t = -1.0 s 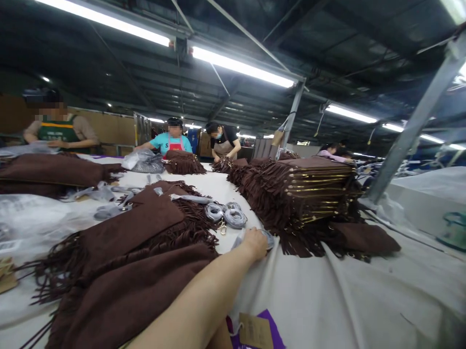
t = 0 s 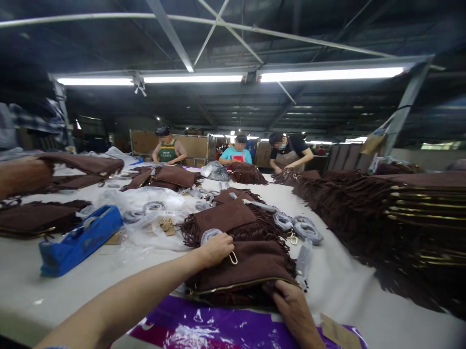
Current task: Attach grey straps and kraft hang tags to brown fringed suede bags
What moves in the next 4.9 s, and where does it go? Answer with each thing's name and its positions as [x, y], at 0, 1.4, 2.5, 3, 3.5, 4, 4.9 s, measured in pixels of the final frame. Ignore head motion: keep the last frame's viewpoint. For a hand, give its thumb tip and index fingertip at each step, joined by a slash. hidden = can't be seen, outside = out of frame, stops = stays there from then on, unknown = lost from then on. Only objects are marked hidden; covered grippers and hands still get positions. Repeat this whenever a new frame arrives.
brown fringed suede bag: [244, 266] [238, 268] [232, 272] [228, 272] [227, 272] [233, 272] [231, 277]
coiled grey strap: [212, 238] [258, 309] [256, 312] [253, 314] [254, 316] [256, 320] [258, 325]
left hand: [228, 251]/[230, 254] [271, 276]/[279, 281] [271, 270]/[272, 279] [280, 280]/[276, 285] [276, 277]/[276, 282] [276, 284]/[281, 280] [275, 291]/[276, 291]
right hand: [265, 284]/[267, 297] [271, 278]/[272, 291] [295, 289]/[301, 295] [290, 263]/[287, 262] [283, 276]/[282, 277] [283, 288]/[283, 289] [283, 294]/[277, 297]

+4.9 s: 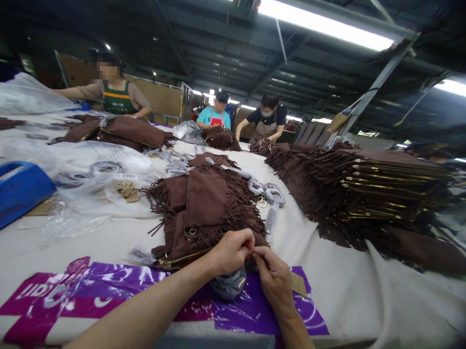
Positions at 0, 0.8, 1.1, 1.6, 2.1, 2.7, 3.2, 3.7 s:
brown fringed suede bag: [204, 242] [217, 240] [211, 242] [218, 241] [201, 258] [200, 274] [193, 276] [193, 276]
coiled grey strap: [229, 282] [224, 274] [220, 286] [237, 302] [201, 323] outside outside hidden
left hand: [247, 252]/[249, 252] [193, 242]/[205, 240] [200, 231]/[204, 231] [199, 242]/[197, 247] [183, 280]/[184, 290] [146, 303]/[158, 307] outside [129, 333]/[145, 326]
right hand: [254, 253]/[248, 255] [231, 297]/[218, 283] [228, 319]/[218, 299] [237, 328]/[231, 306] [228, 294]/[213, 284] [239, 294]/[228, 285] outside/[128, 328] [143, 341]/[129, 338]

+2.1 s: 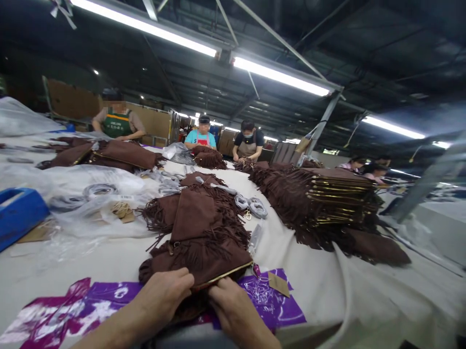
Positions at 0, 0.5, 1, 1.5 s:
brown fringed suede bag: [200, 266] [201, 276] [196, 278] [196, 278]
coiled grey strap: [205, 318] [167, 347] outside hidden
left hand: [186, 286]/[187, 295] [160, 301]/[169, 305] [124, 347]/outside [141, 336]/[154, 330]
right hand: [225, 295]/[211, 288] [234, 290]/[224, 286] outside/[139, 335] [154, 343]/[144, 337]

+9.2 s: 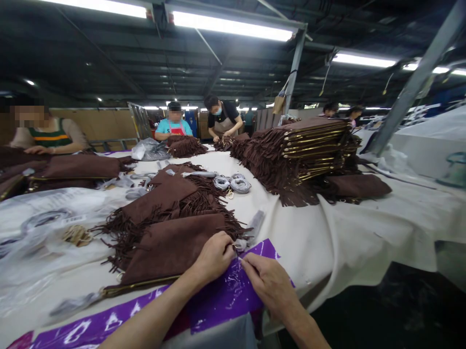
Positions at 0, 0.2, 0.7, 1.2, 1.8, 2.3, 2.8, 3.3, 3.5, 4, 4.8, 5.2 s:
brown fringed suede bag: [175, 249] [175, 248] [175, 247] [176, 247] [169, 250] [169, 250] [169, 250] [169, 250] [169, 250] [169, 250] [169, 250] [182, 256]
kraft hang tag with string: hidden hidden hidden hidden [257, 294] [246, 275] [249, 276] [251, 261] [250, 250] [247, 236] [230, 248] [206, 250]
left hand: [229, 247]/[234, 252] [226, 244]/[233, 247] [225, 242]/[232, 249] [225, 247]/[230, 254] [222, 233]/[223, 235] [231, 249]/[230, 249] [228, 247]/[227, 249] [213, 239]/[213, 236] [213, 234]/[211, 235] [226, 241]/[233, 233] [225, 245]/[233, 248] [165, 240]/[174, 231]
right hand: [244, 260]/[248, 276] [238, 252]/[239, 267] [234, 245]/[234, 258] [234, 249]/[234, 261] [236, 243]/[234, 246] [228, 237]/[229, 242] [228, 237]/[232, 235] [258, 237]/[239, 238] [252, 249]/[243, 230] [234, 239]/[234, 232] [227, 253]/[223, 252] [229, 253]/[230, 257]

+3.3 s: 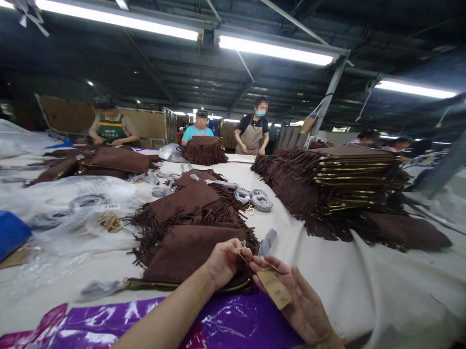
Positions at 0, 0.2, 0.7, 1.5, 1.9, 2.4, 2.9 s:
brown fringed suede bag: [193, 254] [193, 254] [193, 254] [193, 254] [205, 264] [188, 267] [130, 237]
kraft hang tag with string: [275, 288] [275, 276] [271, 258] [250, 267] [226, 264] stops
left hand: [239, 254]/[238, 251] [239, 249]/[236, 249] [255, 261]/[260, 252] [251, 264]/[259, 270] [193, 244]/[202, 237] [152, 302]/[162, 299] outside
right hand: [291, 265]/[267, 260] [285, 277]/[272, 252] [261, 260]/[259, 251] [251, 273]/[246, 271] [253, 273]/[251, 278] unknown

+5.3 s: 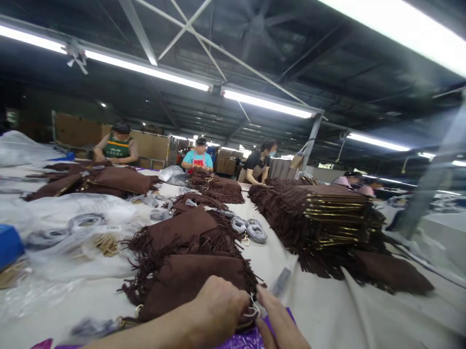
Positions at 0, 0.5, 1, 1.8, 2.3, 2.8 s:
brown fringed suede bag: [193, 283] [203, 285] [211, 287] [204, 295] [211, 292] [202, 289]
coiled grey strap: [239, 225] [241, 224] [243, 225] [167, 259] stops
coiled grey strap: [256, 232] [256, 232] [268, 248] [267, 275] stops
left hand: [236, 320]/[238, 320] [255, 239]/[250, 237] [244, 232]/[242, 234] [148, 306]/[148, 294] [180, 282]/[172, 293] [175, 261]/[169, 272]

